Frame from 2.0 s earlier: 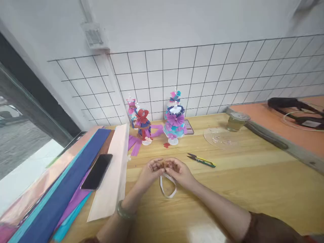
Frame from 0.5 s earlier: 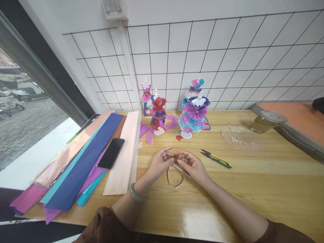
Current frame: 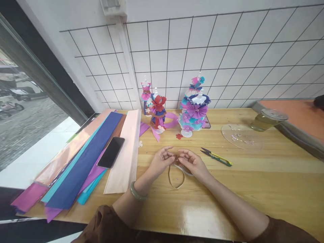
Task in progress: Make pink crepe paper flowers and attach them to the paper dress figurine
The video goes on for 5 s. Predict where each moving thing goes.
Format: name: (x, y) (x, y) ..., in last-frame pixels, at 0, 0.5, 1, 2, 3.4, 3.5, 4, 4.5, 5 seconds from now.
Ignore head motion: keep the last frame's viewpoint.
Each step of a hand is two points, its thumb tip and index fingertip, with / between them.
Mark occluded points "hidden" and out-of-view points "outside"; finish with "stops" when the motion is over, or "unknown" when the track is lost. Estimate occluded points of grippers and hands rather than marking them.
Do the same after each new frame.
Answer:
left hand: (177, 158)/(174, 148) (178, 160)/(174, 147) (176, 160)/(173, 148) (177, 162)/(175, 148) (178, 169)/(179, 155) (178, 168)/(178, 153) (175, 159)/(172, 148) (173, 158)/(171, 148) (178, 163)/(174, 148)
right hand: (181, 158)/(179, 152) (182, 156)/(180, 150) (181, 158)/(181, 149) (182, 158)/(183, 148) (183, 159)/(182, 148) (184, 157)/(184, 147) (182, 159)/(181, 150) (184, 155)/(182, 148) (181, 159)/(180, 151)

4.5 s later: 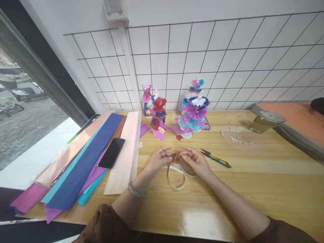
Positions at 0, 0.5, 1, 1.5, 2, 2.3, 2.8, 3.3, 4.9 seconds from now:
left hand: (174, 159)/(171, 149) (178, 164)/(174, 149) (178, 168)/(175, 147) (177, 162)/(173, 148) (176, 160)/(171, 145) (179, 164)/(172, 146) (178, 166)/(172, 145) (176, 166)/(169, 143) (156, 109)/(154, 103)
right hand: (184, 156)/(182, 149) (181, 160)/(180, 152) (181, 160)/(180, 151) (182, 160)/(181, 153) (183, 158)/(180, 150) (177, 164)/(175, 158) (175, 165)/(174, 162) (176, 164)/(174, 159) (177, 163)/(174, 160)

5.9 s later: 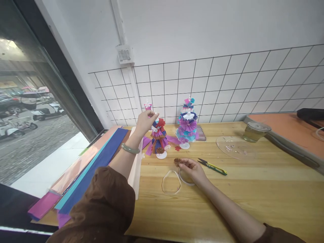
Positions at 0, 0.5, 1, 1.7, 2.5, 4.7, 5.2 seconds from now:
small brown crepe paper flower: (177, 161) (173, 141) (163, 129) (164, 128) (163, 127) (153, 110) (155, 110)
brown, navy and purple paper dress figurine: (159, 138) (160, 143) (159, 143) (159, 143) (159, 143) (152, 123) (154, 122)
left hand: (158, 114)/(156, 117) (163, 121)/(163, 120) (162, 122)/(162, 123) (164, 126)/(162, 123) (163, 128)/(162, 122) (150, 103)/(151, 105) (153, 104)/(154, 106)
right hand: (180, 165)/(179, 162) (177, 144)/(175, 140) (166, 133)/(163, 129) (165, 131)/(165, 128) (166, 130)/(165, 126) (184, 161)/(184, 163) (180, 166)/(179, 167)

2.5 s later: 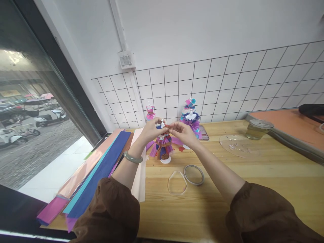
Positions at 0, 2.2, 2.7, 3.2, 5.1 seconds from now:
small brown crepe paper flower: (167, 128) (156, 111) (158, 112) hidden (159, 112)
brown, navy and purple paper dress figurine: (164, 144) (155, 124) (157, 124) hidden (157, 123)
pink-purple crepe paper strip: (174, 138) (174, 138) (174, 138) (174, 138) (166, 140)
left hand: (167, 129)/(166, 123) (153, 105)/(154, 107) (155, 106)/(156, 108) unknown
right hand: (170, 131)/(169, 127) (189, 160)/(189, 163) (186, 165)/(184, 167) (185, 165)/(184, 167) (193, 159)/(191, 167)

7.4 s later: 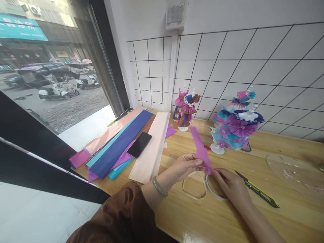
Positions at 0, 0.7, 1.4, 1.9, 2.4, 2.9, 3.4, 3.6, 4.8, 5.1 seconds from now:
pink-purple crepe paper strip: (202, 153) (206, 157) (206, 157) (206, 157) (205, 157) (202, 156) (202, 158) (205, 160) (208, 157) (202, 152)
pale pink crepe paper sheet: (152, 146) (152, 146) (155, 138) (146, 141) (156, 145) (151, 147) stops
left hand: (202, 162)/(205, 162) (206, 170)/(207, 170) (156, 131)/(155, 131) (144, 130)/(144, 131) (168, 141)/(166, 134) (219, 178)/(216, 171) (210, 181)/(215, 167) (209, 177)/(212, 162) (200, 160)/(199, 167) (195, 153)/(209, 165)
right hand: (214, 174)/(212, 174) (213, 174)/(210, 175) (213, 174)/(209, 175) (212, 174)/(208, 175) (212, 175)/(209, 175) (215, 180)/(213, 177) (213, 179)/(212, 171) (209, 179)/(211, 167) (213, 181)/(208, 173) (212, 180)/(206, 172)

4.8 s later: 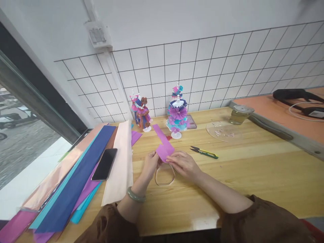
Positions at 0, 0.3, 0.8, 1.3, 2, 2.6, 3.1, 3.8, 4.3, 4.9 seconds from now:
left hand: (161, 151)/(163, 157) (154, 147)/(168, 152) (159, 150)/(163, 150) (168, 158)/(168, 161) (167, 159)/(166, 154) (164, 155)/(165, 158) (167, 157)/(169, 157) (169, 161)/(170, 160) (169, 162)/(171, 159) (171, 164)/(171, 164)

